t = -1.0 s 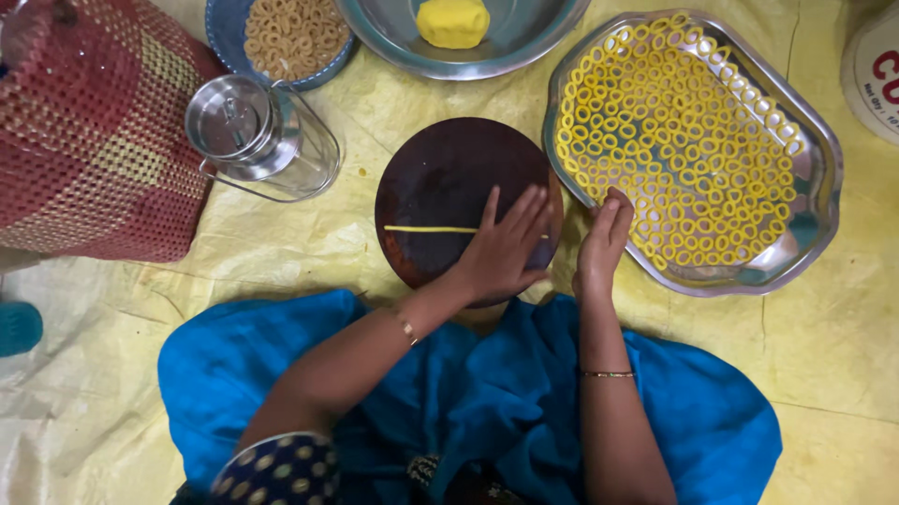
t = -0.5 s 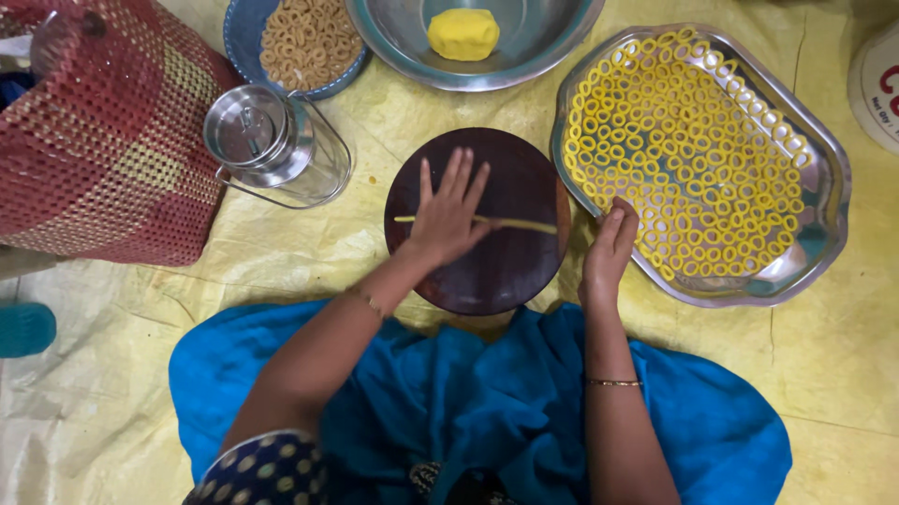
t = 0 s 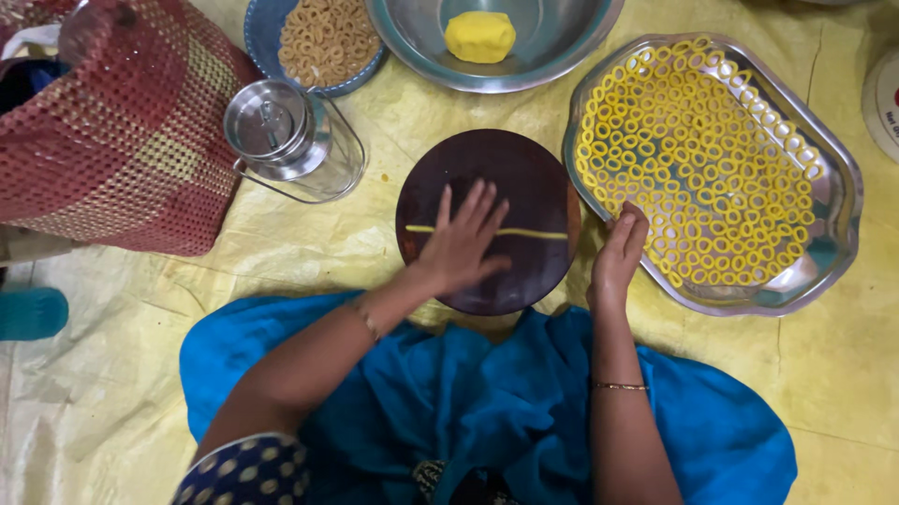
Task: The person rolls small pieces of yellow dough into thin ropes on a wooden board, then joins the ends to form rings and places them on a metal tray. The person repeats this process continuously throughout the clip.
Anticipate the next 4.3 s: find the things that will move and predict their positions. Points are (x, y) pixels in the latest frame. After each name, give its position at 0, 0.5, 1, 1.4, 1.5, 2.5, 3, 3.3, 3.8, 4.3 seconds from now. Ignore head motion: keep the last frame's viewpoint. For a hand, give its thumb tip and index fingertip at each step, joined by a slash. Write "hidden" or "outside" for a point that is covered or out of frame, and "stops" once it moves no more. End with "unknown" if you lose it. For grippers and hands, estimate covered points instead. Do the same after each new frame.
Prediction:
left hand: (509, 266)/(502, 203) (484, 225)/(465, 165) (487, 228)/(475, 167) (485, 264)/(463, 212) (466, 255)/(451, 216) (402, 247)/(389, 231) (469, 324)/(447, 309) (473, 335)/(448, 318) (474, 327)/(464, 309) (483, 345)/(488, 331)
right hand: (630, 216)/(623, 205) (629, 215)/(621, 204) (628, 216)/(621, 204) (619, 216)/(620, 204) (617, 218)/(616, 208) (532, 331)/(542, 325) (505, 358)/(519, 352) (490, 369)/(513, 366) (492, 355)/(517, 350) (503, 360)/(519, 341)

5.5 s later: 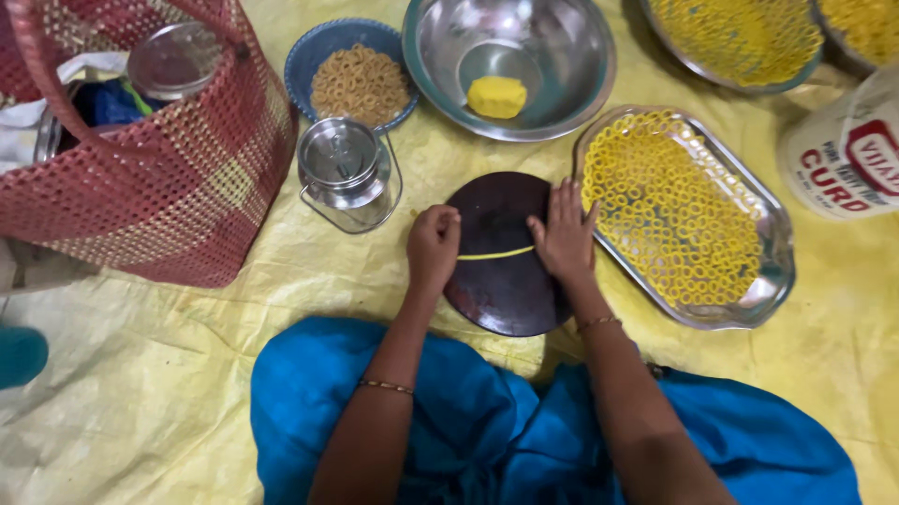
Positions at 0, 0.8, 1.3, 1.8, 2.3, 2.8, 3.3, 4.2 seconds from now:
thin yellow dough rope: (514, 252) (519, 264) (523, 240) (522, 262) (525, 245) (524, 273) (528, 246) (532, 266)
left hand: (456, 218)/(452, 213) (451, 208)/(445, 203) (446, 209)/(442, 206) (445, 205)/(441, 200) (442, 201)/(440, 196) (441, 199)/(441, 198) (453, 202)/(451, 199) (446, 196)/(446, 194)
right hand: (530, 218)/(557, 186) (504, 284)/(522, 233) (497, 203)/(522, 168) (479, 274)/(498, 226) (466, 211)/(486, 171) (445, 307)/(462, 257) (452, 219)/(466, 180) (464, 261)/(479, 214)

